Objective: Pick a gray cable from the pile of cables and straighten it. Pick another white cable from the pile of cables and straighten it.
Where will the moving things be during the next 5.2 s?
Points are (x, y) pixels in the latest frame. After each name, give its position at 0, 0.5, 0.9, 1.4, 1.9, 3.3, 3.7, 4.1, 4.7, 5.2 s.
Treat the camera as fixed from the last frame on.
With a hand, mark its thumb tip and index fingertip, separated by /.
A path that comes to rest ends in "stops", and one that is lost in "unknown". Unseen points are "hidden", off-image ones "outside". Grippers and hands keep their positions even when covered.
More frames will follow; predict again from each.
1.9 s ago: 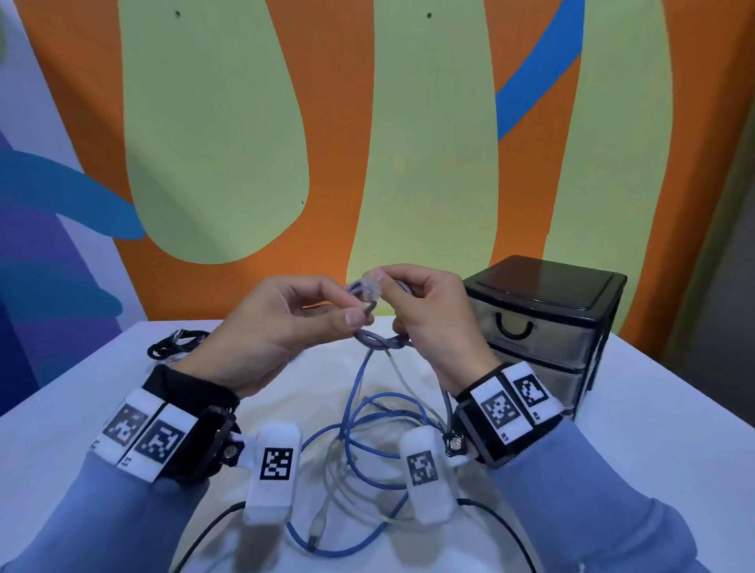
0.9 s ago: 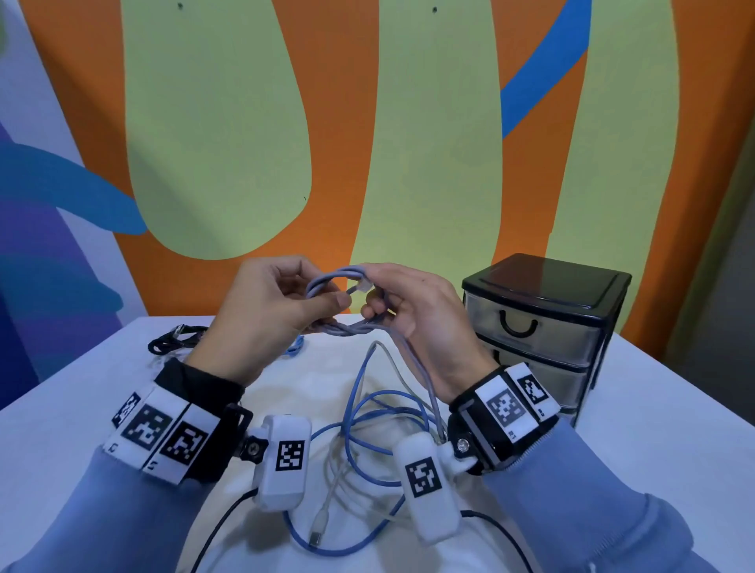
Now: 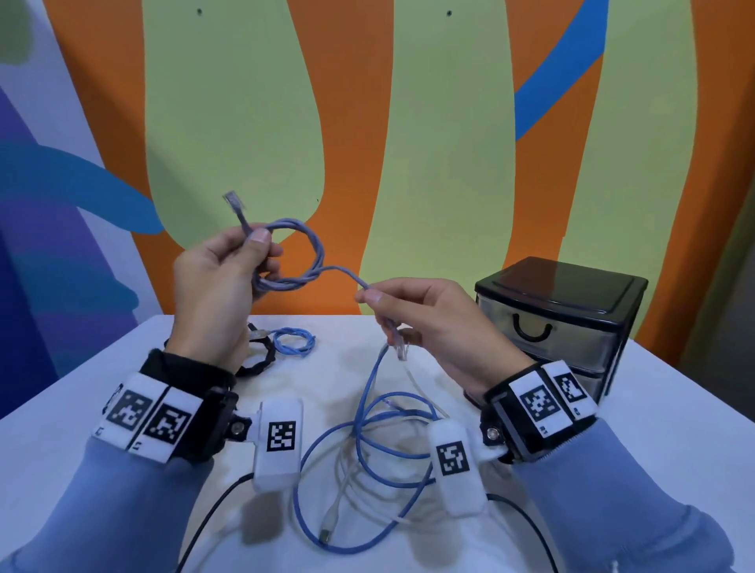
gray ethernet cable: (289, 254) (330, 279) (345, 300) (351, 300) (355, 303) (374, 312) (380, 316) (373, 317) (293, 375) (286, 381)
white USB cable: (380, 475) (380, 475) (380, 475) (380, 475) (380, 475) (380, 475) (380, 475) (380, 475) (388, 419) (402, 369)
long blue cable: (373, 447) (373, 447) (373, 447) (373, 447) (373, 447) (373, 447) (373, 447) (373, 447) (395, 413) (402, 370)
left hand: (262, 235)/(273, 232) (312, 251)/(330, 250) (349, 259)/(356, 269) (355, 267)/(363, 273) (358, 269)/(368, 270) (353, 287)/(359, 279) (365, 297)/(369, 293) (359, 304)/(359, 291) (279, 350)/(280, 348) (350, 284)/(346, 308)
right hand: (374, 294)/(364, 301) (408, 278)/(383, 264) (381, 280)/(355, 280) (361, 280)/(340, 276) (369, 289)/(361, 299) (380, 289)/(390, 282) (416, 259)/(419, 265) (368, 285)/(380, 282) (381, 324)/(395, 344) (397, 271)/(394, 293)

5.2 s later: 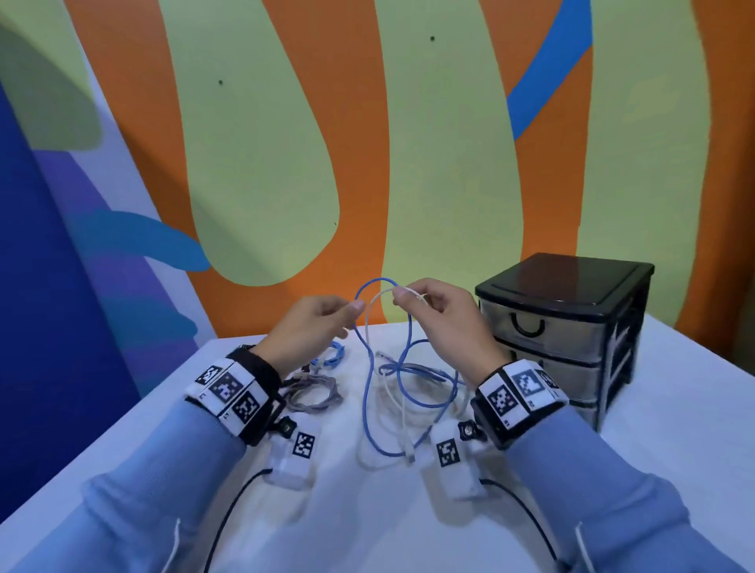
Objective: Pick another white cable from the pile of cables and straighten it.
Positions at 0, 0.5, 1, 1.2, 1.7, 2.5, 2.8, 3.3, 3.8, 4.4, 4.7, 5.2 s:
white USB cable: (395, 372) (383, 358) (361, 398) (342, 377) (379, 322) (387, 317) (374, 318) (338, 351) (319, 303) (339, 301) (372, 314) (320, 294)
long blue cable: (399, 372) (351, 330) (340, 337) (322, 333) (316, 315) (365, 354) (378, 359) (366, 346) (389, 350) (388, 365) stops
left hand: (360, 300)/(361, 321) (285, 252)/(293, 270) (295, 248)/(310, 263) (251, 243)/(270, 259) (187, 258)/(211, 270) (333, 291)/(358, 268) (374, 313)/(369, 332) (330, 261)/(338, 256) (291, 257)/(299, 247) (332, 282)/(344, 264) (364, 317)/(371, 329) (288, 255)/(295, 269)
right hand: (398, 285)/(399, 305) (384, 322)/(392, 333) (347, 360)/(341, 381) (356, 389)/(354, 389) (442, 312)/(422, 319) (429, 278)/(402, 274) (404, 268)/(375, 283) (392, 327)/(385, 326) (412, 332)/(397, 314) (411, 276)/(402, 297) (461, 260)/(447, 274) (355, 368)/(338, 332)

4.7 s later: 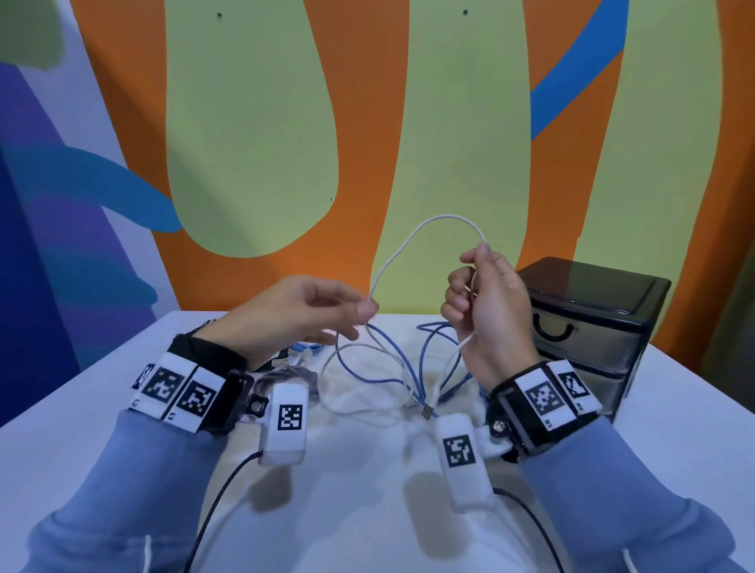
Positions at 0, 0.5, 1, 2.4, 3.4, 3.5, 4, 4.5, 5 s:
white USB cable: (401, 295) (344, 264) (354, 286) (379, 323) (381, 301) (383, 295) (369, 289) (358, 247) (354, 256)
left hand: (372, 300)/(373, 315) (288, 219)/(295, 238) (341, 236)/(338, 253) (372, 312)/(368, 311) (357, 278)/(343, 297) (360, 284)/(351, 298) (317, 250)/(308, 254) (262, 192)/(270, 228) (313, 216)/(313, 249)
right hand: (480, 251)/(465, 265) (356, 357)/(341, 314) (373, 310)/(373, 304) (383, 291)/(380, 284) (413, 272)/(397, 282) (420, 268)/(403, 277) (415, 273)/(402, 303) (438, 254)/(421, 271) (420, 254)/(417, 287)

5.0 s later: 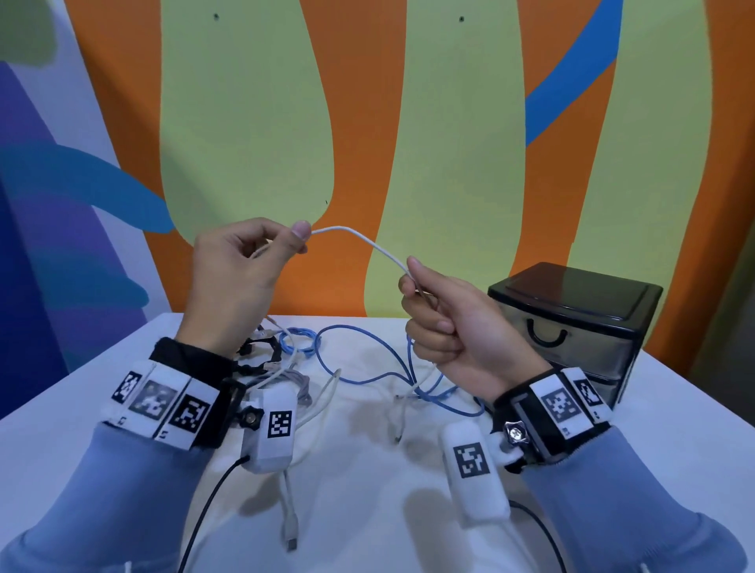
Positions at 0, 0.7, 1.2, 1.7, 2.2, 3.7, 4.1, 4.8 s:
white USB cable: (348, 260) (374, 285) (390, 339) (436, 351) (388, 291) (396, 323) (399, 304) (401, 298)
left hand: (307, 219)/(307, 252) (334, 233)/(330, 253) (385, 301)/(386, 309) (458, 359)/(413, 377) (340, 227)/(345, 262) (366, 262)/(360, 275) (376, 277)/(389, 278) (372, 286)/(397, 291)
right hand: (415, 259)/(411, 291) (419, 253)/(387, 272) (438, 250)/(405, 246) (449, 254)/(438, 239) (406, 268)/(390, 299) (399, 284)/(414, 313) (433, 252)/(442, 281) (432, 250)/(433, 275)

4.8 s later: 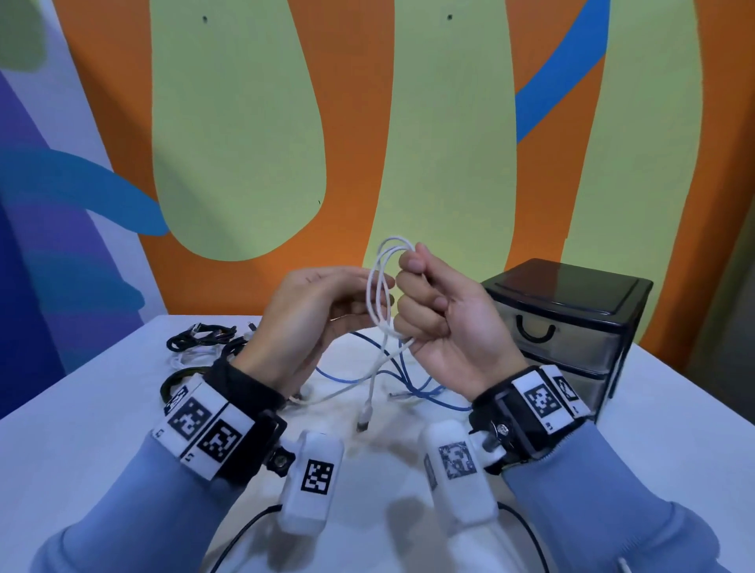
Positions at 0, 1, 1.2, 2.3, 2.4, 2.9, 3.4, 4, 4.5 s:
white USB cable: (389, 295) (385, 306) (382, 309) (414, 285) (418, 280) (397, 285) (383, 303) (365, 280) (412, 291)
long blue cable: (387, 366) (387, 366) (387, 366) (390, 315) (380, 365) stops
left hand: (361, 284)/(386, 289) (380, 313)/(387, 298) (384, 302)/(391, 255) (335, 278)/(348, 292) (341, 282)/(349, 295) (368, 277)/(385, 290) (381, 306)/(397, 285) (298, 231)/(311, 241) (342, 254)/(364, 248)
right hand: (418, 248)/(419, 272) (403, 265)/(395, 303) (396, 269)/(383, 304) (445, 246)/(427, 281) (452, 245)/(436, 279) (405, 267)/(379, 298) (405, 263)/(404, 307) (398, 279)/(394, 307) (439, 261)/(402, 256)

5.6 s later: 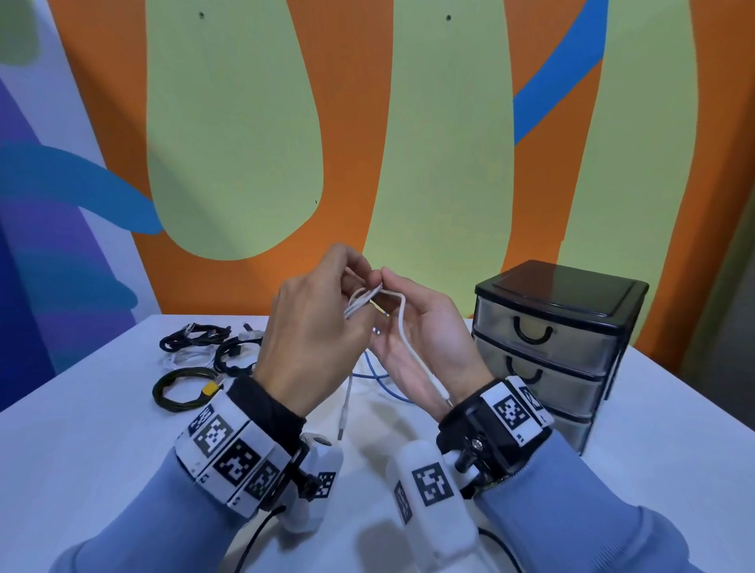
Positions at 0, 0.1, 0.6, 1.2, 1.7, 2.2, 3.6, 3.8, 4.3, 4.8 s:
white USB cable: (377, 307) (378, 308) (387, 296) (356, 321) (380, 316) (377, 316) (384, 312) (386, 303) (395, 308) (379, 346)
left hand: (365, 304)/(374, 280) (361, 309)/(369, 276) (338, 271)/(350, 276) (347, 263)/(328, 233) (385, 304)/(388, 295) (395, 305)/(379, 301) (394, 318)/(379, 275) (394, 314)/(394, 268) (364, 304)/(388, 287) (352, 296)/(385, 289)
right hand: (380, 275)/(374, 290) (381, 275)/(376, 290) (410, 263)/(400, 273) (363, 298)/(345, 327) (400, 264)/(388, 299) (396, 266)/(373, 290) (400, 264)/(394, 289) (400, 255)/(394, 284) (404, 262)/(405, 287) (371, 305)/(387, 317)

